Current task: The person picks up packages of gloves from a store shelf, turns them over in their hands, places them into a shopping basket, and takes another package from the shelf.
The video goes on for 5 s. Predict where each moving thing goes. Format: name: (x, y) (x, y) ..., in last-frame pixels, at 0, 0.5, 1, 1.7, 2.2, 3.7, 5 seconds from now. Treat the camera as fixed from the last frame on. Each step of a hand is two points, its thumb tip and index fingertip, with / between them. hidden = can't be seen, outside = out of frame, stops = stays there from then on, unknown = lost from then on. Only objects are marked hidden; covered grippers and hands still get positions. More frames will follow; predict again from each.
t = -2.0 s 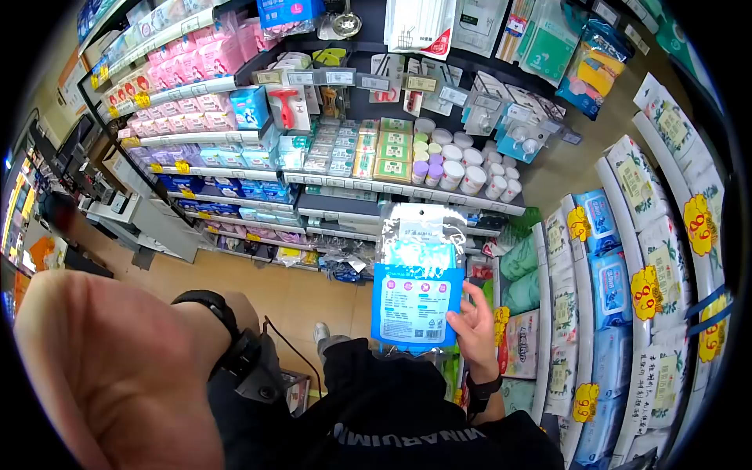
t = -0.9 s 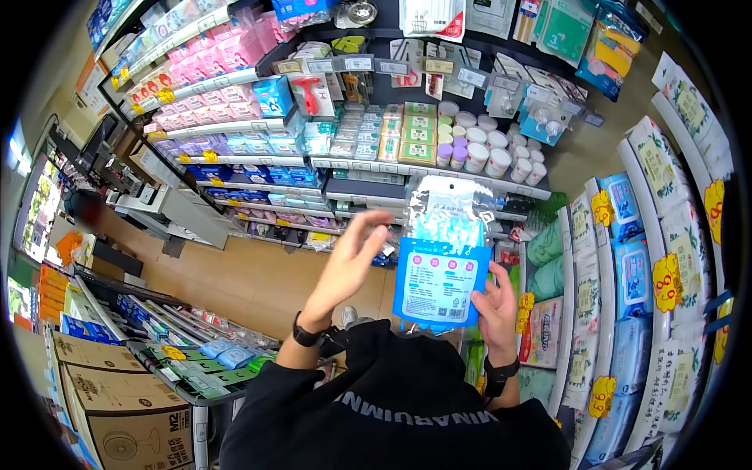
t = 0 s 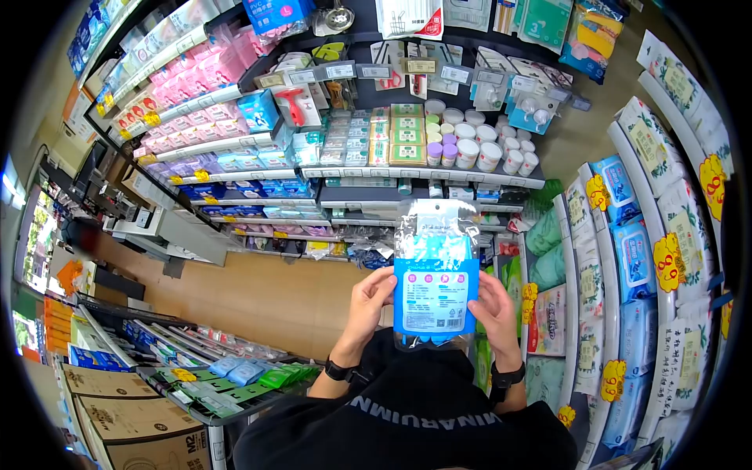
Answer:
package of blue PVC gloves: (436, 277) (433, 272) (435, 282) (431, 288) (454, 302) outside outside
left hand: (393, 279)/(401, 269) (387, 276)/(397, 264) (419, 298)/(422, 275) (436, 301)/(419, 275) (422, 303)/(423, 291) outside outside
right hand: (469, 305)/(474, 273) (467, 303)/(476, 268) (453, 306)/(461, 283) (457, 316)/(455, 289) (485, 320)/(487, 300) outside outside

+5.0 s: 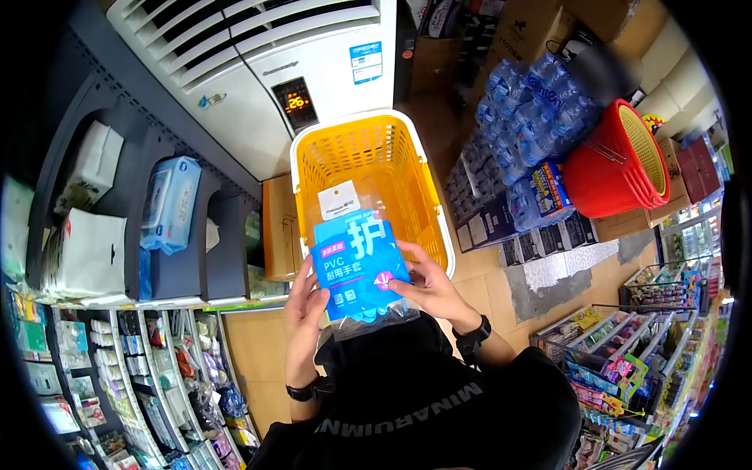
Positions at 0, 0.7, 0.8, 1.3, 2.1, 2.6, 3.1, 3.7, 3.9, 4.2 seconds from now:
package of blue PVC gloves: (357, 258) (342, 199) (343, 202) (354, 212) (353, 214) (351, 222) stops
left hand: (328, 292)/(310, 259) (278, 262)/(277, 236) (277, 261)/(278, 236) (274, 261)/(284, 241) (282, 275)/(289, 255) (252, 290)/(259, 265) (239, 353)/(242, 324) unknown
right hand: (391, 288)/(392, 243) (357, 208)/(365, 181) (353, 206)/(359, 182) (366, 224)/(368, 213) (357, 225)/(362, 223) (327, 247)/(314, 229) (346, 322)/(319, 291) (266, 446)/(243, 432) outside outside

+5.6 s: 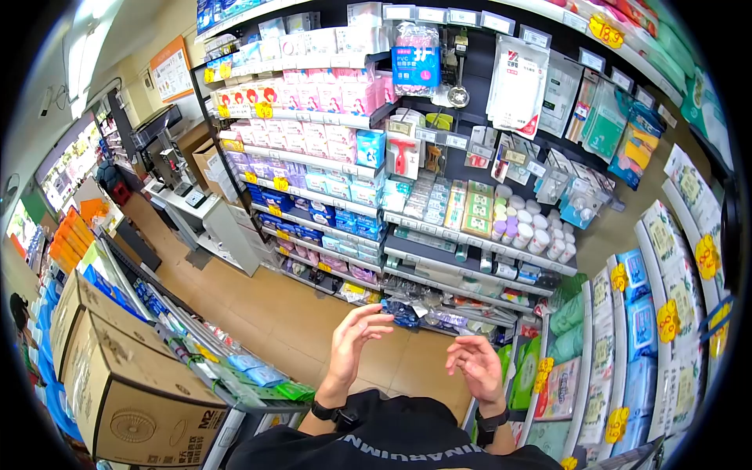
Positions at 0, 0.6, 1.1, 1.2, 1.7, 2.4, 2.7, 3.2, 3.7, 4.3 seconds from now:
left hand: (364, 320)/(379, 307) (352, 213)/(364, 207) (379, 114)/(381, 103) (387, 103)/(384, 92) (404, 89)/(390, 79) (398, 83)/(393, 74) (397, 84)/(393, 73) (395, 86)/(391, 75) (393, 90)/(388, 77) (387, 89)/(380, 74)
right hand: (467, 364)/(460, 338) (431, 226)/(432, 205) (422, 125)/(432, 108) (423, 112)/(434, 97) (419, 97)/(440, 89) (427, 83)/(433, 80) (422, 81)/(426, 78) (421, 84)/(426, 79) (420, 87)/(426, 80) (420, 91)/(426, 81)

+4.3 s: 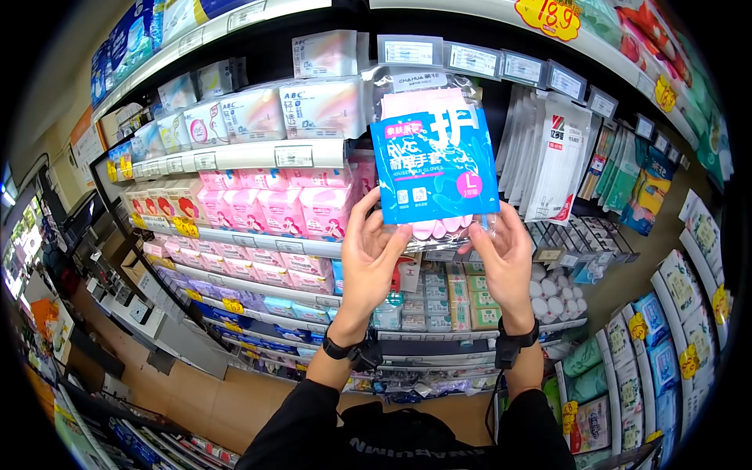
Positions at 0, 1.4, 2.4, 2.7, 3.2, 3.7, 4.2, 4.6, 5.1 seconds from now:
package of pink PVC gloves: (432, 161) (515, 370) (562, 443) (561, 448) (555, 446) (552, 459) stops
left hand: (409, 226)/(385, 188) (480, 398)/(476, 377) (522, 460)/(523, 448) (522, 466)/(522, 452) (527, 465)/(525, 447) outside/(537, 452) outside/(531, 448) (529, 465)/(520, 450) (522, 467)/(521, 457)
right hand: (474, 227)/(477, 202) (541, 393)/(542, 382) (575, 456)/(582, 438) (572, 462)/(580, 441) (563, 464)/(569, 443) outside/(552, 459) outside/(568, 460) (571, 464)/(574, 448) (571, 458)/(572, 446)

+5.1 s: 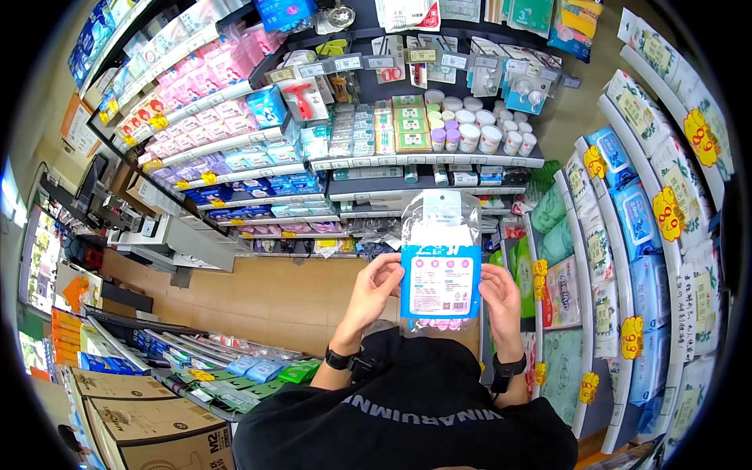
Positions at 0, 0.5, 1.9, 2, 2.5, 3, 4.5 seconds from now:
package of pink PVC gloves: (441, 264) (435, 264) (433, 262) (434, 262) (436, 263) (439, 265) (433, 283)
right hand: (480, 286)/(481, 267) (479, 288)/(477, 265) (477, 288)/(475, 263) (478, 288)/(475, 263) (480, 288)/(478, 264) (481, 289)/(479, 266) (461, 299)/(453, 287)

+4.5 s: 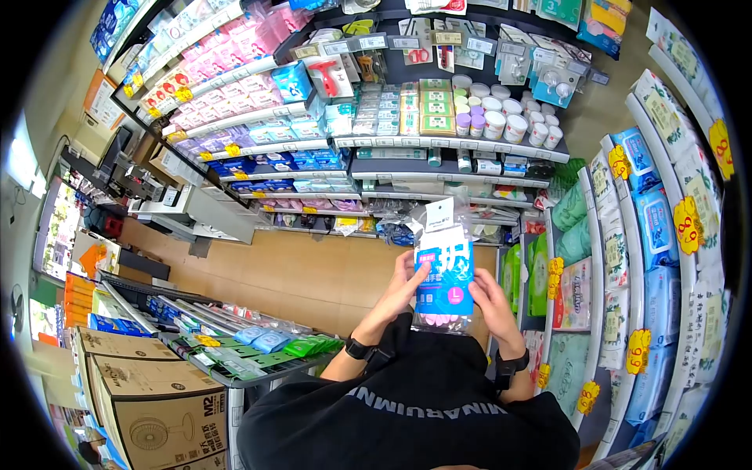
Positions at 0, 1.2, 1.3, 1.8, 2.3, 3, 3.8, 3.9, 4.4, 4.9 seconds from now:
package of pink PVC gloves: (443, 266) (465, 385) (464, 401) (464, 449) outside outside outside outside outside outside
left hand: (426, 263)/(415, 253) (432, 378)/(437, 356) (431, 394)/(437, 371) (435, 447)/(445, 425) outside/(502, 458) outside outside outside outside outside
right hand: (470, 285)/(463, 273) (498, 404)/(503, 386) (495, 420)/(500, 403) (490, 464)/(497, 450) outside outside unknown

